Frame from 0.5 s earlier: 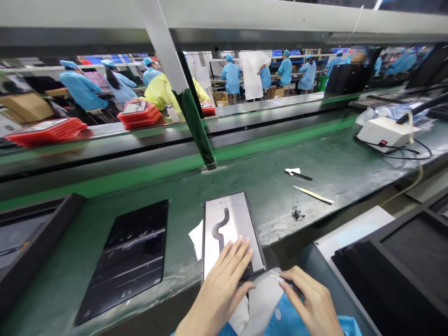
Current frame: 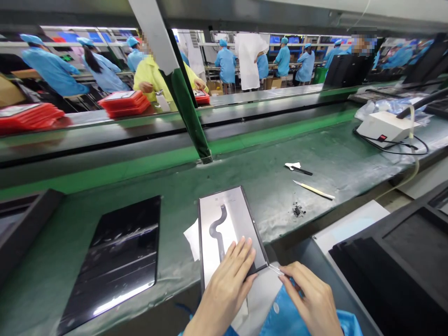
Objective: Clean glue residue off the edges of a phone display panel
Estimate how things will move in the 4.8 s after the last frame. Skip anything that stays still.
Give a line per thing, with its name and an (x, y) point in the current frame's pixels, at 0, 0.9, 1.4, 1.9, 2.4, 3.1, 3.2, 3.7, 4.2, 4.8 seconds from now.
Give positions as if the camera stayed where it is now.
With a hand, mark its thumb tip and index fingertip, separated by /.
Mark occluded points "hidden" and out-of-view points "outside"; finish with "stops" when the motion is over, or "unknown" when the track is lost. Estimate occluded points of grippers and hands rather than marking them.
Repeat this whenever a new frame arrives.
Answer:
right hand: (285, 274)/(279, 276) (286, 275)/(278, 274) (285, 275)/(277, 275) (279, 268)/(282, 285) (276, 271)/(281, 287) (284, 274)/(280, 281) (282, 273)/(279, 282) (273, 268)/(284, 283) (272, 269)/(283, 282) (275, 272)/(286, 286)

